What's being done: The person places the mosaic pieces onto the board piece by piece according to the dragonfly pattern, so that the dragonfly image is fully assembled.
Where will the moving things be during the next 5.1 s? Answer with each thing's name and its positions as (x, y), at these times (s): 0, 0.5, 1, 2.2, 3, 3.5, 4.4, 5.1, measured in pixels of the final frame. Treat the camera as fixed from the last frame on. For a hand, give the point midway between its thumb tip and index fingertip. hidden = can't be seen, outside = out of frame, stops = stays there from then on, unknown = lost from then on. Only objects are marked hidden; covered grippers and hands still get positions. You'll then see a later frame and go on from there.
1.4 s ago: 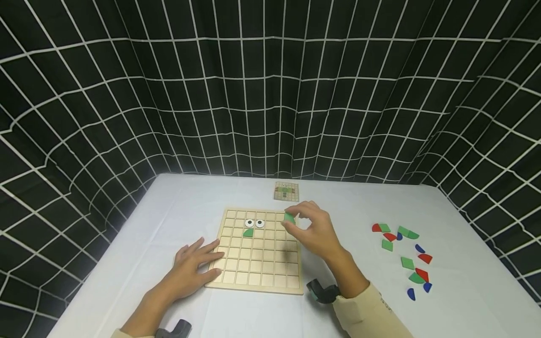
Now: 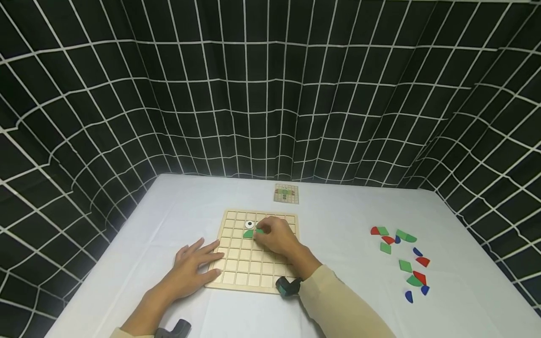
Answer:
green quarter-circle mosaic piece: (414, 282) (414, 282) (414, 282) (414, 282) (414, 282) (413, 280) (410, 267) (384, 245)
right hand: (260, 231) (259, 234) (262, 226) (364, 220) (415, 261) (417, 279) (416, 271) (392, 249)

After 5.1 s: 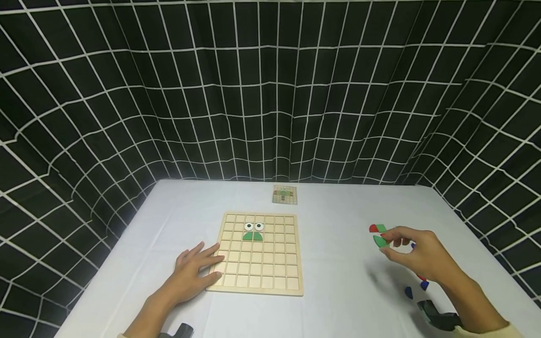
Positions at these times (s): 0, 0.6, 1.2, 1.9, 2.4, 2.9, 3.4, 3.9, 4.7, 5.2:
green quarter-circle mosaic piece: (380, 241) (336, 233) (291, 229) (256, 232) (248, 238) (245, 243) stops
right hand: (389, 246) (345, 237) (297, 233) (263, 236) (254, 241) (252, 247) (253, 247) (252, 245) (289, 213) (340, 205)

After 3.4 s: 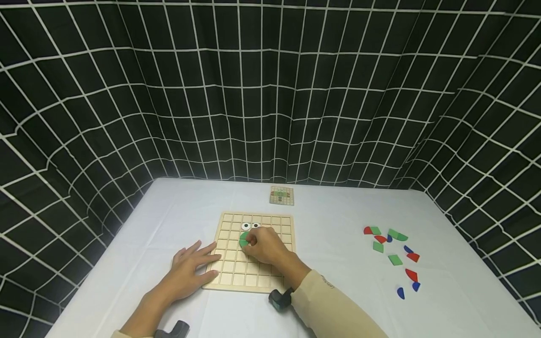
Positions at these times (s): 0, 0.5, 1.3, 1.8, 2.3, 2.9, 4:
right hand: (250, 246) (249, 244) (287, 213) (337, 206) (384, 201) (416, 207) (407, 236)

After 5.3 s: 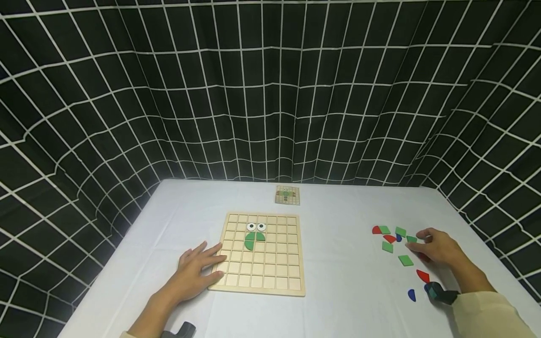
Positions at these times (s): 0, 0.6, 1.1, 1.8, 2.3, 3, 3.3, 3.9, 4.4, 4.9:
green quarter-circle mosaic piece: (412, 239) (411, 239) (410, 241) (409, 243) (408, 243) (388, 233) (371, 233) (329, 230) (296, 231) (270, 229)
right hand: (420, 242) (419, 243) (417, 243) (412, 245) (414, 244) (388, 233) (372, 233) (329, 232) (296, 234) (270, 231)

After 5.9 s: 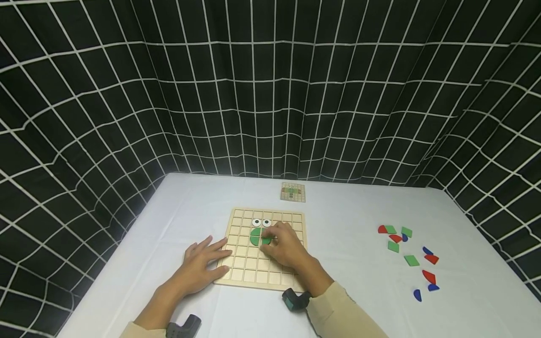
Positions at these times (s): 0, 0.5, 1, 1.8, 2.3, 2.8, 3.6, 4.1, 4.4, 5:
right hand: (266, 242) (273, 239) (272, 239) (303, 212) (362, 207) (402, 217) (403, 244) (402, 249) (403, 249) (400, 243)

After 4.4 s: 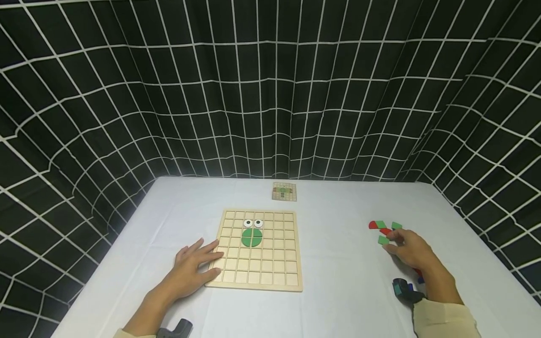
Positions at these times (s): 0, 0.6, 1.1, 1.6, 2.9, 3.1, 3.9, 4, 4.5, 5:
green square mosaic piece: (383, 240) (381, 235) (369, 228) (343, 221) (253, 215) (246, 214) (236, 228) stops
right hand: (393, 244) (390, 238) (376, 228) (351, 223) (259, 216) (251, 216) (242, 227) (242, 229) (242, 232) (242, 222)

